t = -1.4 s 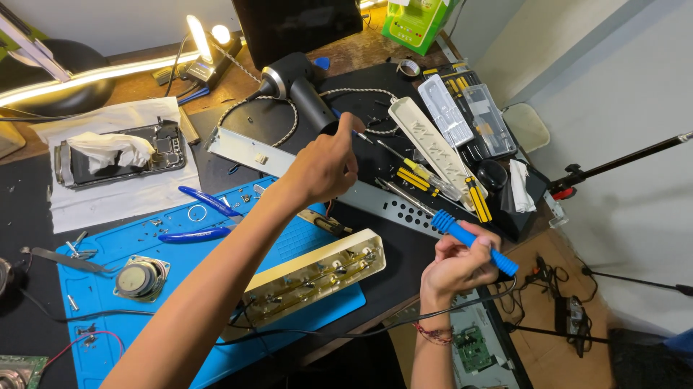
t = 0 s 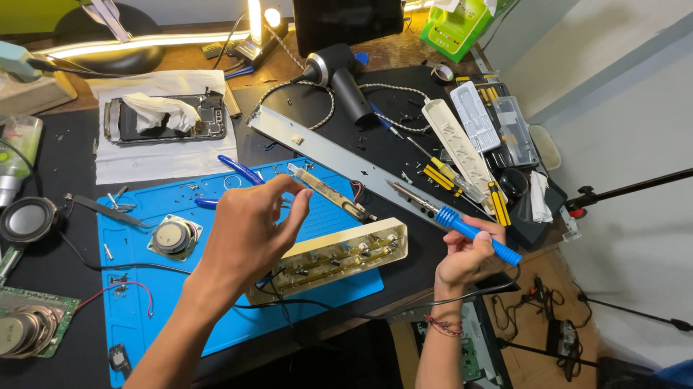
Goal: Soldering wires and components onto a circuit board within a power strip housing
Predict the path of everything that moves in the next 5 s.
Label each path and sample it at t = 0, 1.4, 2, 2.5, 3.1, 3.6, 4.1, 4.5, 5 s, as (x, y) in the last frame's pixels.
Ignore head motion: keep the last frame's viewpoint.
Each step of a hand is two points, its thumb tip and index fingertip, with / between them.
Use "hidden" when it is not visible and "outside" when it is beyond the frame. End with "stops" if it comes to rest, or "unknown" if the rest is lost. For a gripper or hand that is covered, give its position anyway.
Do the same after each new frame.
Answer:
blue soldering iron: (453, 220) (459, 218) (463, 227) (439, 260) (394, 309) (386, 318) (384, 315) (382, 302) (377, 283)
open cream power strip housing: (328, 260) (328, 260) (332, 256) (326, 263) (317, 279) (314, 275) (315, 266) (308, 256) (311, 247)
left hand: (301, 193)/(304, 198) (314, 218)/(313, 219) (311, 270)/(314, 238) (244, 272)/(249, 250) (224, 330)/(227, 328) (238, 342)/(234, 325) (254, 308)/(236, 281) (254, 290)/(234, 263) (260, 280)/(235, 245)
right hand: (483, 233)/(469, 218) (496, 229)/(479, 216) (502, 240)/(481, 226) (482, 274)/(458, 260) (437, 321)/(415, 307) (432, 335)/(408, 322) (426, 338)/(398, 322) (420, 327)/(398, 310) (412, 302)/(392, 289)

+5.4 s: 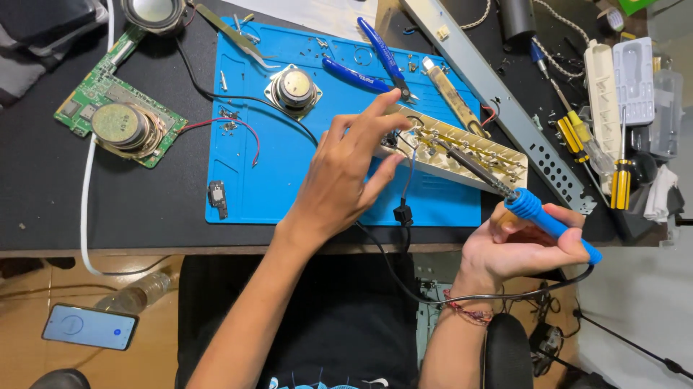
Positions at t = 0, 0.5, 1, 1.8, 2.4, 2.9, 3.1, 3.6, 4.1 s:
blue soldering iron: (522, 203) (525, 193) (526, 186) (526, 176) (524, 174) (516, 170) stops
open cream power strip housing: (453, 149) (463, 147) (471, 147) (469, 145) (469, 147) (470, 140) stops
black power cord with exposed wires: (403, 214) (403, 214) (402, 218) (393, 215) (386, 212) (387, 209) (387, 207) stops
left hand: (396, 158)/(408, 127) (421, 166)/(416, 137) (415, 165)/(417, 143) (405, 167)/(408, 127) (406, 183)/(403, 128) (417, 168)/(414, 128) (408, 155)/(404, 119) (391, 160)/(408, 130) (396, 153)/(412, 137)
right hand: (575, 233)/(540, 215) (576, 219)/(542, 202) (575, 208)/(546, 195) (572, 198)/(545, 183) (572, 197)/(545, 182) (570, 189)/(542, 173) (568, 189)/(540, 173) stops

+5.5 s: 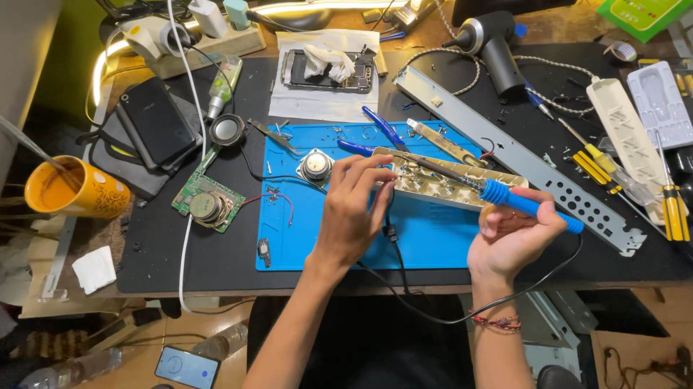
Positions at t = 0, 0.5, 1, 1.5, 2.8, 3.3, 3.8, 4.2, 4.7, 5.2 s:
blue soldering iron: (494, 192) (494, 191) (493, 187) (493, 174) (511, 154) (515, 157) (508, 158) stops
open cream power strip housing: (448, 180) (447, 183) (440, 178) (435, 171) (448, 159) (449, 157) (437, 157) stops
black power cord with exposed wires: (390, 231) (386, 236) (381, 229) (381, 225) (386, 205) (392, 206) (384, 208) stops
left hand: (392, 183)/(392, 177) (379, 199)/(394, 184) (378, 184)/(383, 171) (383, 177)/(386, 171) (388, 159)/(392, 152) (395, 163)/(399, 154) (391, 167)/(387, 159) (386, 168)/(390, 161) (388, 170)/(365, 157) (387, 169)/(369, 145)
right hand: (544, 207)/(514, 196) (547, 205)/(520, 192) (544, 200)/(518, 186) (542, 188)/(513, 178) (575, 155)/(539, 152) (582, 147)/(544, 151) (570, 150)/(537, 153) stops

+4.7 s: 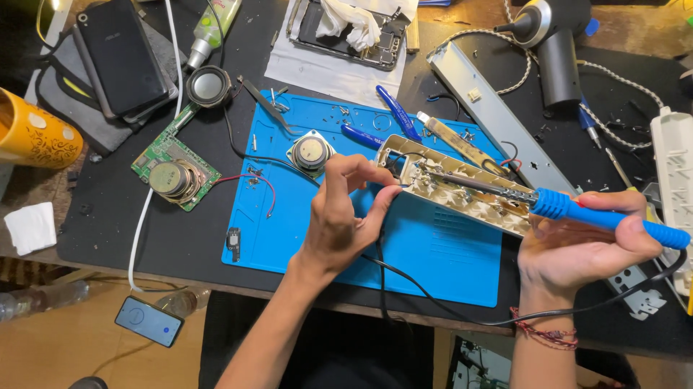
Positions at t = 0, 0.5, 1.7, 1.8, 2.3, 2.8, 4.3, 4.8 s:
left hand: (397, 189)/(372, 170) (397, 186)/(380, 156) (397, 184)/(375, 151) (397, 184)/(378, 151) (399, 182)/(382, 152) (396, 184)/(376, 154) (400, 183)/(385, 160) (399, 182)/(386, 161)
right hand: (641, 220)/(584, 209) (636, 220)/(580, 209) (625, 217)/(579, 210) (625, 217)/(579, 211) (623, 219)/(577, 208) (625, 222)/(578, 208) (617, 221)/(577, 211) (615, 220)/(576, 212)

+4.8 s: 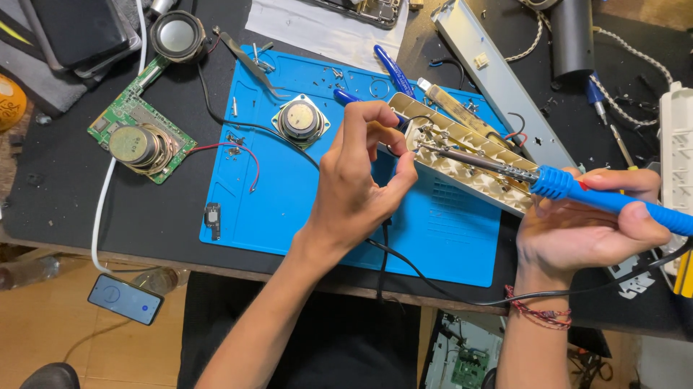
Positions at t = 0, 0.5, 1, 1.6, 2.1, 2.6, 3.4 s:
black power cord with exposed wires: (387, 221) (387, 222) (388, 223) (389, 223) (388, 223) (390, 221) (367, 227)
left hand: (403, 155)/(391, 129) (405, 153)/(392, 132) (406, 155)/(398, 136) (405, 155)/(398, 144) (404, 156)/(396, 145) (405, 152)/(395, 146) (384, 155)/(372, 141)

